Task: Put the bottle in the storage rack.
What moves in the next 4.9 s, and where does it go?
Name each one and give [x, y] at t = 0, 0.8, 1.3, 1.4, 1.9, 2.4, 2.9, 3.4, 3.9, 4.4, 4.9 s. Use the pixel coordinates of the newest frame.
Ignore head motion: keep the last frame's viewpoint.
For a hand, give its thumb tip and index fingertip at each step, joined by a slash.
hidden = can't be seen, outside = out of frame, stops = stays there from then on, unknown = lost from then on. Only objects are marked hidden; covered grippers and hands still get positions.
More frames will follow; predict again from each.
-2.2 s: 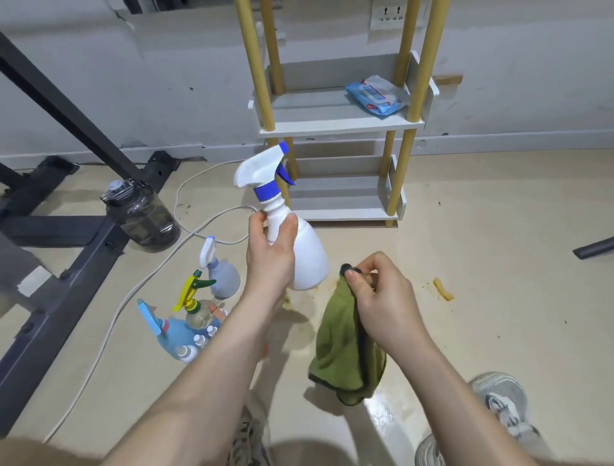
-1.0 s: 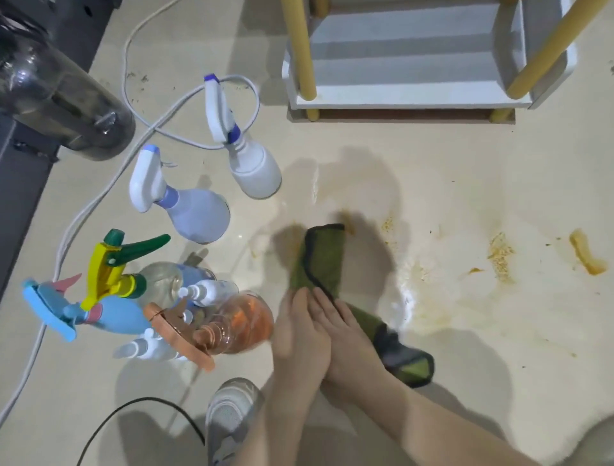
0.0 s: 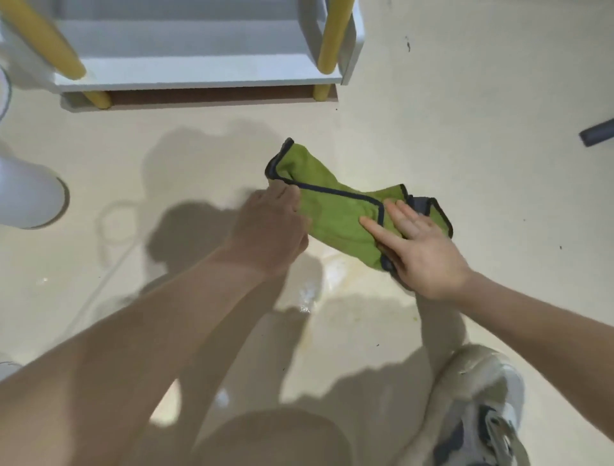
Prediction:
green and gray cloth: [350, 213] [441, 278] [361, 321] [376, 320] [236, 281] [298, 382] [261, 307] [271, 374] [271, 336] [268, 329] hidden
left hand: [292, 239]/[290, 236] [329, 338]/[354, 302] [321, 378]/[305, 357] [337, 370]/[320, 360] [171, 347]/[168, 334] [159, 403]/[186, 370] [124, 343]/[125, 302] outside [212, 432]/[208, 387] [183, 450]/[200, 428] unknown
right hand: [386, 248]/[367, 214] [420, 309]/[457, 288] [404, 351]/[388, 294] [405, 360]/[404, 307] [253, 317]/[222, 278] [310, 338]/[341, 379] unknown

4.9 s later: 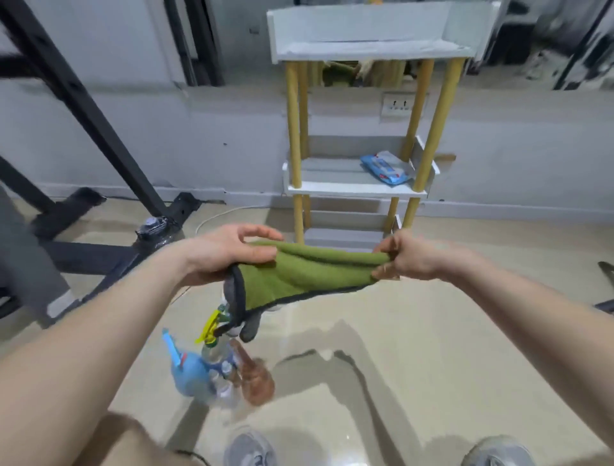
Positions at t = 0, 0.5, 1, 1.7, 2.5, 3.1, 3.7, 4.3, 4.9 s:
green and gray cloth: [297, 275] [252, 227] [238, 155] [280, 122] [306, 139] [295, 158] stops
orange spray bottle: [253, 377] [253, 377] [253, 377] [253, 377] [253, 377] [253, 377] [253, 377] [256, 367] [281, 335]
pair of small white bottles: [224, 386] [224, 386] [224, 386] [224, 386] [224, 386] [224, 386] [224, 386] [221, 387] [238, 394]
left hand: [287, 261]/[285, 248] [202, 198]/[218, 190] [234, 140]/[233, 128] [279, 101]/[283, 99] [293, 120]/[294, 123] [248, 161]/[255, 161] [162, 324]/[113, 347] [230, 373]/[208, 364] [214, 382]/[213, 388]
right hand: [373, 279]/[381, 277] [288, 189]/[296, 186] [262, 150]/[255, 151] [267, 130]/[269, 105] [270, 146]/[288, 128] [269, 164]/[262, 161] [291, 253]/[271, 266] [233, 370]/[230, 362] [273, 306]/[273, 312]

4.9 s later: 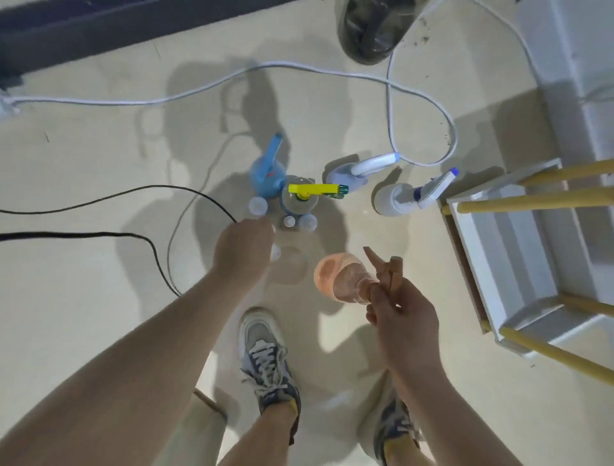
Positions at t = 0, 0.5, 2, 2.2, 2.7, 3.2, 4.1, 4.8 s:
clear spray bottle with yellow-green head: [302, 195] [302, 195] [302, 195] [302, 195] [302, 195] [302, 195] [343, 192] hidden
small white mist bottle: [307, 223] [307, 223] [307, 223] [307, 223] [307, 223] [307, 223] [309, 222] outside
small clear mist bottle: [290, 223] hidden hidden hidden hidden hidden hidden [513, 195]

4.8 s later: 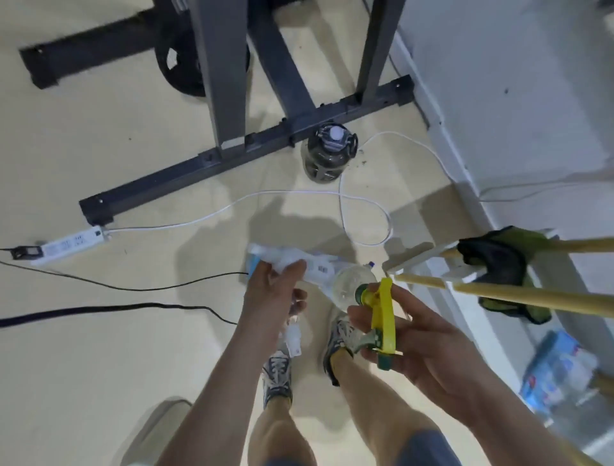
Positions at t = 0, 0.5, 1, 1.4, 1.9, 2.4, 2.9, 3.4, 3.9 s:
small white mist bottle: [302, 266] hidden outside outside outside stops
small clear mist bottle: [293, 334] outside outside outside outside outside outside stops

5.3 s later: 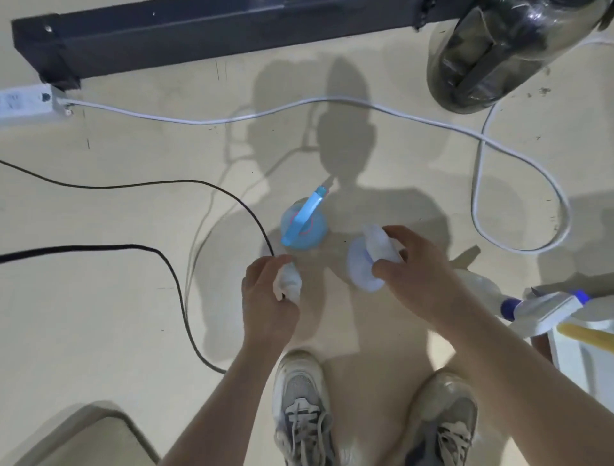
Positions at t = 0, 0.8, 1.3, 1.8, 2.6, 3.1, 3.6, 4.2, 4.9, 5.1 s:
blue spray bottle with pink trigger: [304, 223] [334, 212] hidden hidden hidden hidden hidden hidden hidden hidden
lavender spray bottle with white head: [371, 258] [366, 243] hidden hidden hidden hidden hidden hidden hidden hidden
small white mist bottle: [288, 282] [307, 226] hidden hidden hidden hidden hidden hidden hidden hidden
left hand: [284, 299]/[297, 262] [337, 225]/[338, 214] unknown
right hand: [377, 260]/[368, 237] [364, 220]/[368, 229] unknown

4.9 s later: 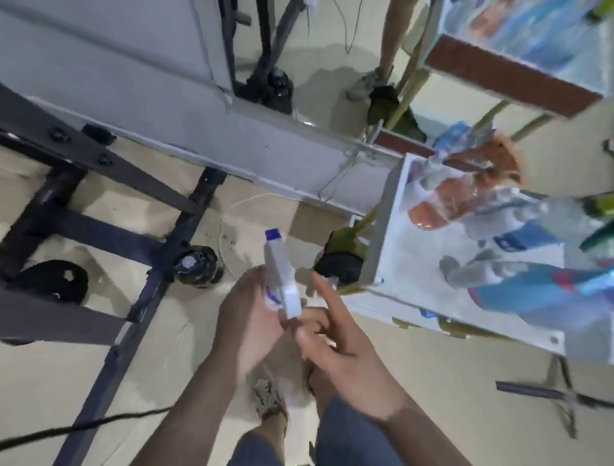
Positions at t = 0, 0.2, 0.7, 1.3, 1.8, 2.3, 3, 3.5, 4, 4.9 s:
white spray bottle with dark blue collar: [280, 283] [374, 280] outside [444, 238] [575, 209] stops
clear spray bottle with yellow-green head: [547, 226] [547, 226] [547, 226] [547, 226] [562, 222] [535, 246] [573, 244] [580, 226] [586, 222] [586, 222]
blue spray bottle with pink trigger: [532, 290] [532, 290] [532, 290] [532, 290] [532, 290] [532, 290] [532, 290] [541, 287] [535, 290] [591, 284]
lavender spray bottle with white head: [580, 315] [580, 315] [580, 315] [586, 299] [599, 268] outside outside outside stops
left hand: [296, 294]/[289, 277] [402, 322]/[384, 286] outside [473, 254]/[459, 230] outside outside outside outside [600, 182]/[594, 173] [517, 321]/[530, 324]
right hand: [288, 334]/[309, 278] [409, 363]/[438, 289] outside outside outside outside outside [608, 308]/[613, 268] [597, 289]/outside outside

